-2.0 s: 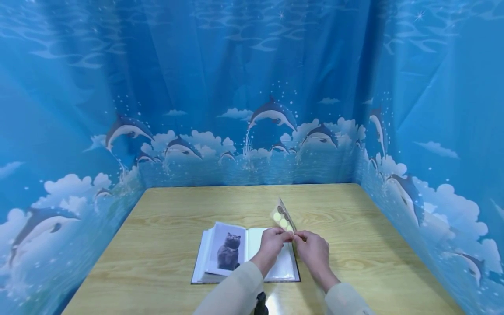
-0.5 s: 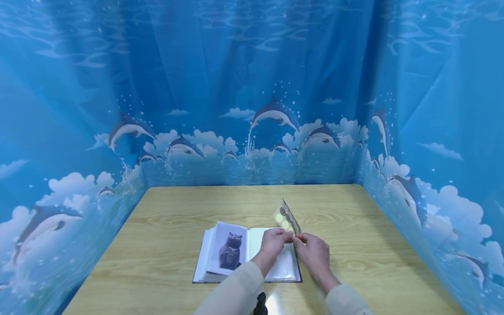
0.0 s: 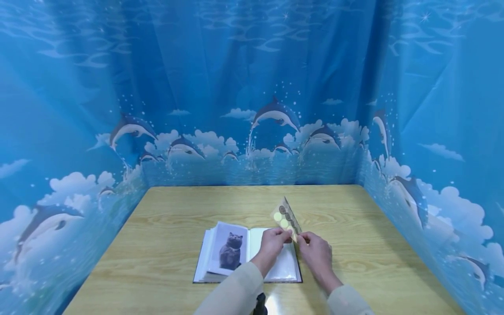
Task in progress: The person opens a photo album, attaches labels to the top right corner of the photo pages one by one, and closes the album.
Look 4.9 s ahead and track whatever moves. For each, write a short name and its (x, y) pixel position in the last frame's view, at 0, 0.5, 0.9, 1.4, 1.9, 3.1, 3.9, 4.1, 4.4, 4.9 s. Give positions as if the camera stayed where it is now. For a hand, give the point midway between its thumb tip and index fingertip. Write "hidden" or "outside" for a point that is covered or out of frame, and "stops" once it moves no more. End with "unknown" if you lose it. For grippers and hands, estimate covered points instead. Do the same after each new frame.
sheet of round stickers: (287, 219) (287, 227) (302, 239) (308, 243) (308, 244) (316, 246) stops
round yellow sticker: hidden (313, 239) hidden hidden hidden (296, 239) (274, 230) (268, 229) (258, 228) (244, 227)
left hand: (291, 234) (288, 233) (298, 243) (301, 247) (295, 241) (250, 247) (236, 259) (236, 259) unknown
right hand: (298, 238) (315, 236) (322, 234) (318, 232) (312, 231) (299, 231) (277, 229) (271, 227) (259, 226) (245, 226)

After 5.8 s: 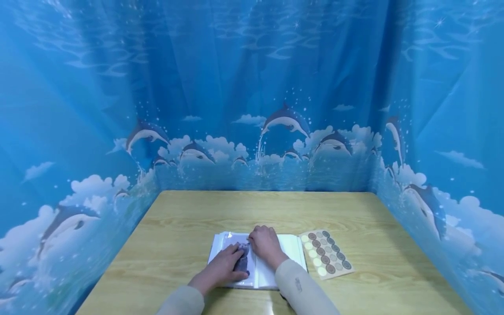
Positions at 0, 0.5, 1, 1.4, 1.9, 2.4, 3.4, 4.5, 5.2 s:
right hand: (249, 240) (248, 244) (247, 245) (246, 246) (244, 246) (245, 247) (246, 247) (285, 247) (306, 252)

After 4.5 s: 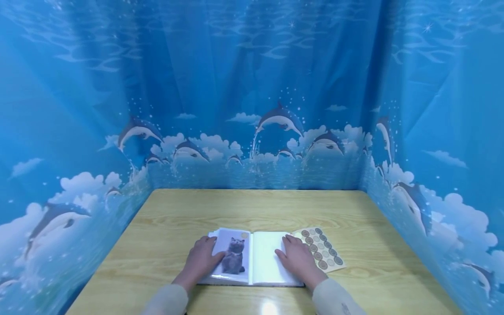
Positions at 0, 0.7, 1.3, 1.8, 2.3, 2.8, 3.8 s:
left hand: (219, 245) (212, 249) (209, 252) (207, 251) (210, 250) (206, 247) (223, 236)
right hand: (279, 244) (299, 249) (294, 254) stops

